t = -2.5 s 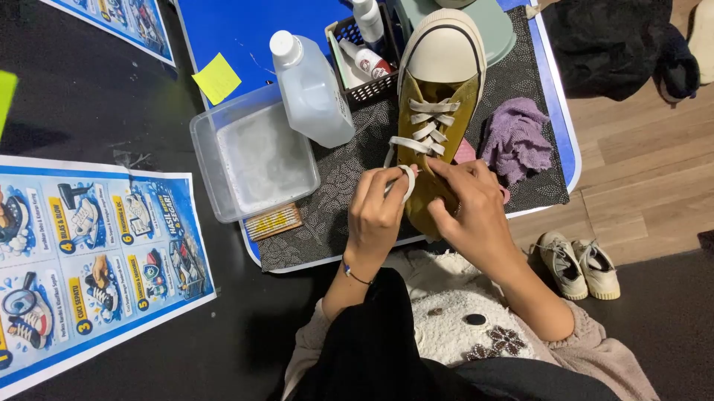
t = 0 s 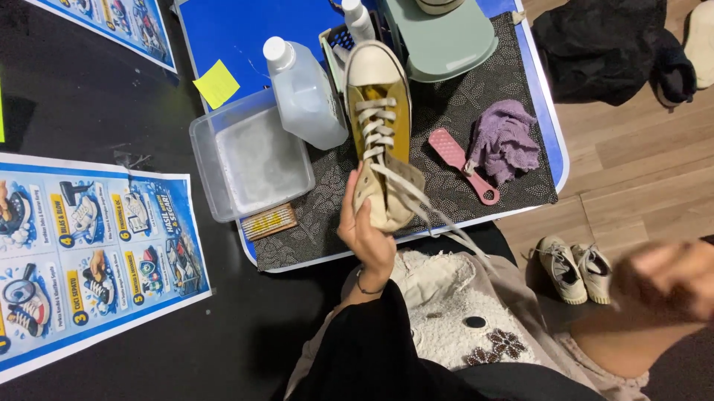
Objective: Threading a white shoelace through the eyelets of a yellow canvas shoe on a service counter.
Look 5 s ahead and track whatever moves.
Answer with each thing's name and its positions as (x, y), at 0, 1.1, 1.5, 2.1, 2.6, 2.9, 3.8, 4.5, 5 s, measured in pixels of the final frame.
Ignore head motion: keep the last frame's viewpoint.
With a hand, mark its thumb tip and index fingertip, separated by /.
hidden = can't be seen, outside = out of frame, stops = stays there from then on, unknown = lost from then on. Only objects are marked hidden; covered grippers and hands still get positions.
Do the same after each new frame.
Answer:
yellow canvas shoe: (380, 134) (368, 158) (369, 159) (367, 165) (367, 165) (368, 150) (369, 163) stops
white shoelace: (379, 147) (366, 166) (366, 162) (359, 169) (364, 167) (365, 161) stops
left hand: (366, 201)/(352, 171) (372, 217)/(383, 191) (382, 206)/(379, 202) (294, 262)/(304, 255) (375, 225)/(363, 212) (432, 204)/(372, 196) (359, 211)/(367, 183) (366, 192)/(370, 187) (355, 193)/(365, 210)
right hand: outside/(711, 300) (410, 250)/(420, 243) (440, 271)/(461, 272) (593, 261)/(576, 267) (598, 178)/(588, 182) (617, 149)/(599, 134) (378, 189)/(378, 182) (377, 183)/(379, 172) (378, 225)/(401, 227)

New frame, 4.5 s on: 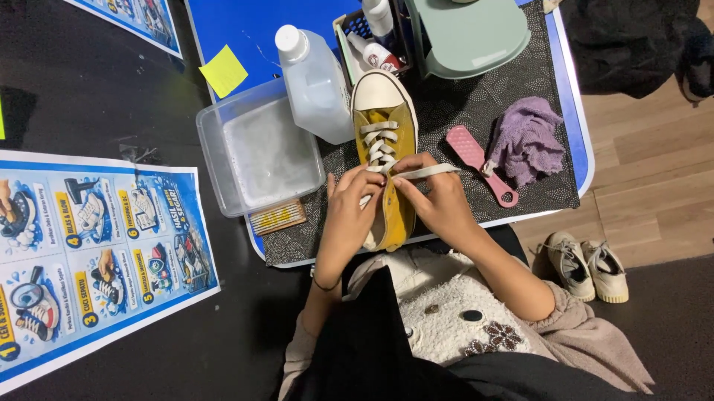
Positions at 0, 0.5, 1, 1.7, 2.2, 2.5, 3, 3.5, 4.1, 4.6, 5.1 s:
left hand: (381, 189)/(386, 184) (373, 194)/(381, 210) (184, 331)/(159, 377) (366, 185)/(367, 171) (385, 174)/(378, 176) (393, 168)/(385, 169) (385, 176)/(384, 170) (391, 197)/(377, 183) (379, 197)/(372, 209) (338, 214)/(331, 247) (347, 273)/(343, 261)
right hand: (394, 181)/(396, 169) (394, 225)/(417, 227) (409, 207)/(429, 233) (398, 176)/(397, 170) (395, 176)/(389, 166) (395, 180)/(392, 172) (398, 170)/(397, 169) (395, 168)/(402, 178) (403, 196)/(419, 205) (414, 195)/(425, 205) (418, 190)/(424, 205)

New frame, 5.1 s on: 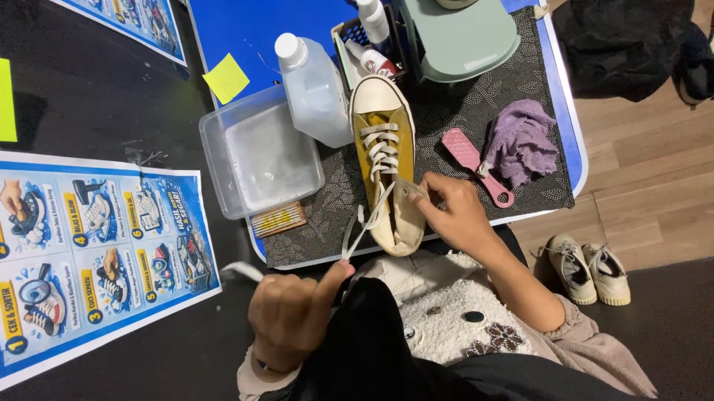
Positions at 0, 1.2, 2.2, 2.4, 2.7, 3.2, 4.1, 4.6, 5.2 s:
left hand: (346, 274)/(341, 262) (274, 277)/(217, 217) (350, 198)/(243, 151) (366, 194)/(284, 152) (388, 206)/(316, 161) (379, 194)/(322, 157) (389, 195)/(338, 161) (430, 236)/(391, 185) (391, 236)/(368, 196)
right hand: (416, 193)/(422, 208) (373, 270)/(344, 238) (682, 259)/(601, 232) (484, 235)/(463, 208) (376, 216)/(406, 214) (410, 204)/(412, 188) (405, 197)/(403, 186) (414, 194)/(411, 187) (703, 386)/(677, 386)

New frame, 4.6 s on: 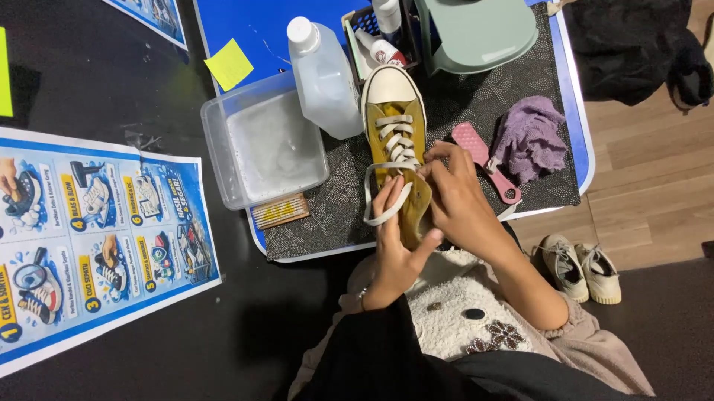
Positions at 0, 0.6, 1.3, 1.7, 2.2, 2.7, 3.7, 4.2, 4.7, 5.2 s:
left hand: (440, 231)/(401, 179) (400, 230)/(378, 190) (410, 213)/(398, 177) (398, 203)/(372, 177) (375, 199)/(365, 159) (409, 213)/(398, 210) (364, 222)/(356, 198) (420, 203)/(402, 199) (384, 206)/(384, 185) (375, 202)/(393, 191)
right hand: (423, 189)/(421, 182) (712, 381)/(683, 382) (688, 375)/(666, 355) (409, 205)/(433, 196) (415, 199)/(431, 179) (451, 207)/(467, 219) (657, 161)/(647, 183) (459, 179)/(458, 168) (398, 190)/(397, 184) (410, 193)/(405, 194)

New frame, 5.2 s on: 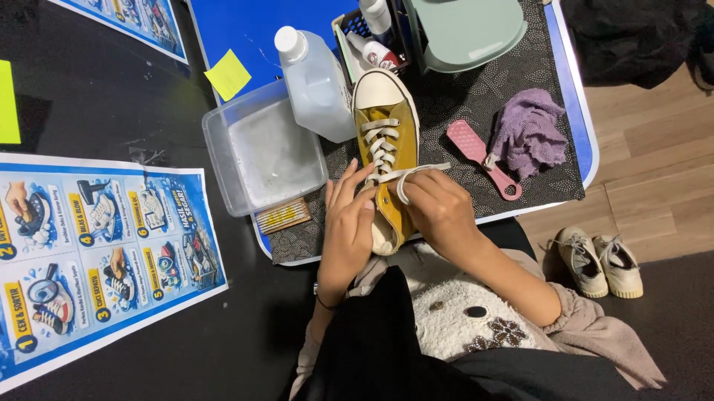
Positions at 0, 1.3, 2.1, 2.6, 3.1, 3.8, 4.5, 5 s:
left hand: (367, 205)/(386, 192) (203, 381)/(190, 357) (381, 181)/(380, 181) (380, 189)/(380, 181) (384, 185)/(382, 179) (394, 184)/(405, 174) (391, 183)/(392, 176) (386, 187)/(386, 179)
right hand: (405, 193)/(400, 195) (421, 197)/(429, 206) (404, 181)/(401, 182) (409, 178)/(406, 158) (394, 196)/(395, 191) (405, 204)/(418, 205) (402, 194)/(411, 198) (419, 230)/(430, 230)

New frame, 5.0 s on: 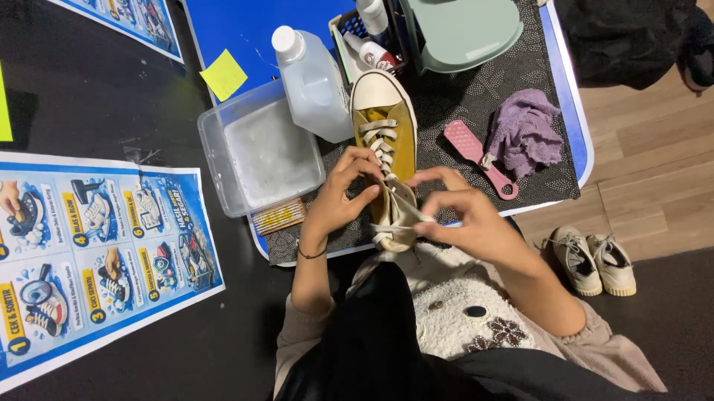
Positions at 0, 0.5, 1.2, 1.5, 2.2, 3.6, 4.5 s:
yellow canvas shoe: (386, 158) (387, 158) (386, 157) (385, 161) (385, 161) (390, 156) (378, 143)
left hand: (383, 186)/(383, 178) (399, 204)/(388, 189) (395, 221)/(387, 197) (380, 204)/(367, 231) (232, 383)/(254, 369) (371, 228)/(366, 209) (364, 222)/(367, 196)
right hand: (416, 229)/(427, 229) (616, 249)/(593, 255) (636, 254)/(598, 240) (639, 208)/(592, 193) (678, 187)/(660, 216) (398, 215)/(421, 223) (410, 200)/(424, 211)

